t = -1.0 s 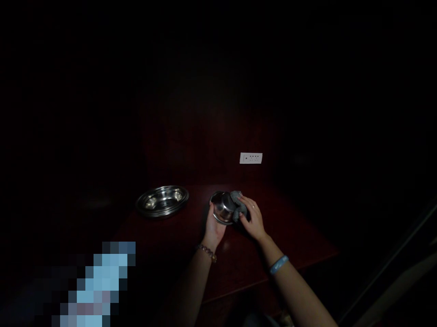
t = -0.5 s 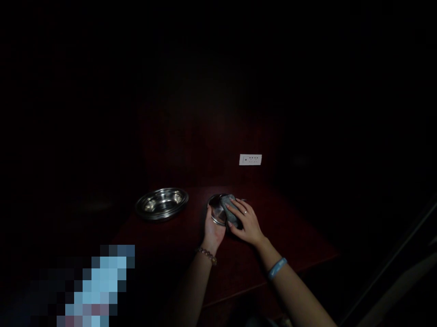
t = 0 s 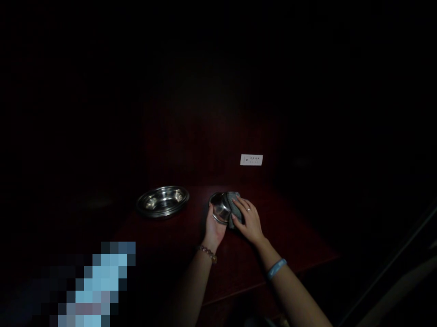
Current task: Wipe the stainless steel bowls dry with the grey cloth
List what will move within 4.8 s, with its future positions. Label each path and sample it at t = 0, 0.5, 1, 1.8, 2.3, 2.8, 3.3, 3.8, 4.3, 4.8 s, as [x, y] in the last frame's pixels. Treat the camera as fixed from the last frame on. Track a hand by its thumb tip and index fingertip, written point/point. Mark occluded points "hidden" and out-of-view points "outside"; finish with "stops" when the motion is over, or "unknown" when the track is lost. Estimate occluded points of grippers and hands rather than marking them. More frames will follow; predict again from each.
small stainless steel bowl: [223, 208] [229, 208] [231, 211] [242, 202] [231, 209] [228, 205] [221, 201] [218, 204] [223, 205] [228, 206]
grey cloth: [234, 207] [245, 206] [248, 208] [253, 211] [236, 219] [231, 214] [228, 208] [246, 204] [237, 215] [238, 218]
left hand: [214, 203]/[222, 198] [217, 204]/[223, 199] [218, 205]/[222, 201] [224, 205]/[236, 205] [221, 203]/[238, 206] [221, 205]/[228, 204] [213, 206]/[218, 203] [210, 208]/[214, 204] unknown
right hand: [234, 217]/[235, 200] [251, 204]/[246, 198] unknown

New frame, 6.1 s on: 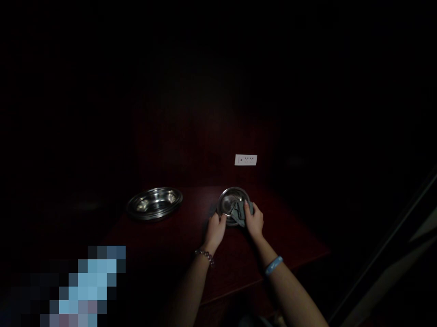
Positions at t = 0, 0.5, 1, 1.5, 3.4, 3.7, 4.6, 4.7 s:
small stainless steel bowl: [234, 206] [232, 204] [229, 203] [233, 202] [224, 205] [225, 206] [226, 202] [226, 202]
grey cloth: [238, 213] [238, 214] [234, 215] [239, 213] [231, 220] stops
left hand: [226, 213]/[229, 213] [233, 216]/[222, 204] [221, 211]/[218, 202] [229, 213]/[219, 203] [219, 210]/[217, 204] [218, 210]/[216, 209] [220, 209]/[220, 204] [219, 208]/[219, 204]
right hand: [247, 204]/[245, 206] [245, 204]/[240, 208] [240, 206]/[238, 213] [245, 204]/[241, 208] [236, 209]/[236, 215] [236, 209]/[237, 214] [235, 210]/[234, 217] [235, 210]/[234, 217]

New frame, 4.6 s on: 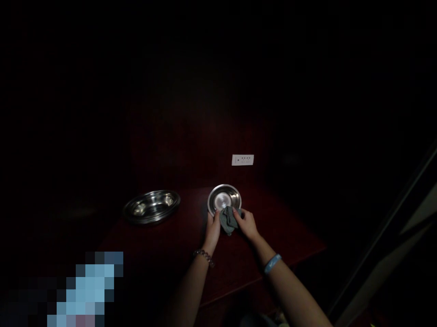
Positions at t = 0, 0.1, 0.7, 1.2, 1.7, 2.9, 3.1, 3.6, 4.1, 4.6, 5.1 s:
grey cloth: [229, 220] [228, 220] [228, 220] [231, 214] [233, 218] [233, 218] [234, 217] [234, 217] [235, 215] [236, 214] [232, 216]
left hand: [218, 209]/[218, 205] [218, 209]/[217, 205] [216, 210]/[216, 206] [214, 209]/[215, 206] [215, 208]/[219, 208] [221, 214]/[219, 208] [221, 214]/[219, 208] [221, 215]/[220, 209] [223, 214]/[220, 208] [226, 215]/[225, 212] [230, 213]/[226, 206]
right hand: [233, 210]/[232, 217] [234, 210]/[233, 217] [233, 211]/[232, 217] [239, 207]/[237, 212] [238, 207]/[236, 213] [238, 208]/[237, 212] [239, 207]/[237, 211] [239, 207]/[237, 211] [240, 206]/[238, 211] [243, 205]/[241, 210] [238, 207]/[234, 211]

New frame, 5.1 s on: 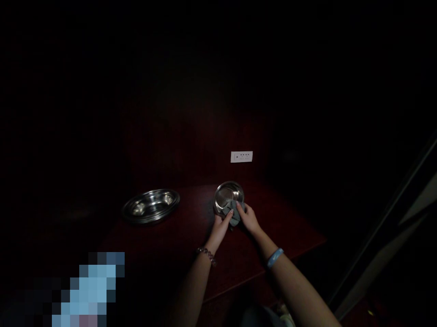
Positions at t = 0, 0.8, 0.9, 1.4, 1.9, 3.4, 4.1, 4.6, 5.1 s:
left hand: [230, 210]/[226, 203] [219, 206]/[218, 198] [219, 206]/[219, 200] [223, 210]/[221, 205] [222, 212]/[222, 208] [228, 210]/[221, 202] [224, 209]/[225, 210] [223, 206]/[223, 203] [229, 210]/[229, 207]

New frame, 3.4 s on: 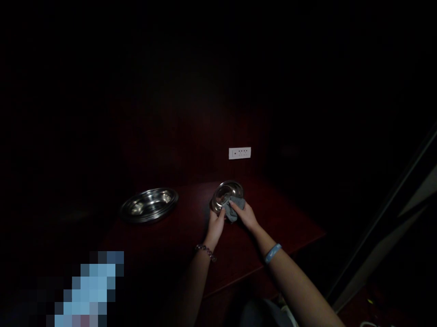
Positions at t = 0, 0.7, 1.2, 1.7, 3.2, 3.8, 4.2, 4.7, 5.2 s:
left hand: [226, 207]/[219, 199] [222, 206]/[223, 207] [221, 203]/[221, 200] [227, 207]/[227, 204] [231, 210]/[233, 210] [219, 205]/[223, 212] [226, 206]/[224, 203] stops

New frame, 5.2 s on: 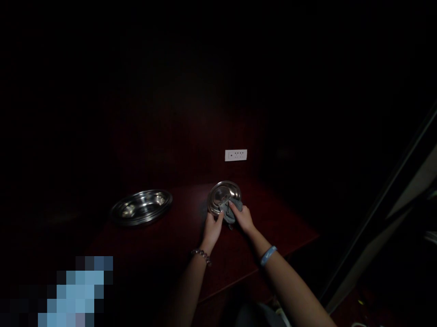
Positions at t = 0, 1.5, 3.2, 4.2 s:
small stainless steel bowl: [224, 198] [220, 204] [216, 204] [226, 210]
grey cloth: [230, 211] [226, 210] [243, 196] [228, 201]
left hand: [223, 210]/[221, 205] [210, 205]/[213, 204] [208, 208]/[210, 206] [218, 210]/[219, 209]
right hand: [230, 203]/[228, 208] [228, 205]/[226, 205] [245, 197]/[246, 193] [232, 209]/[232, 198]

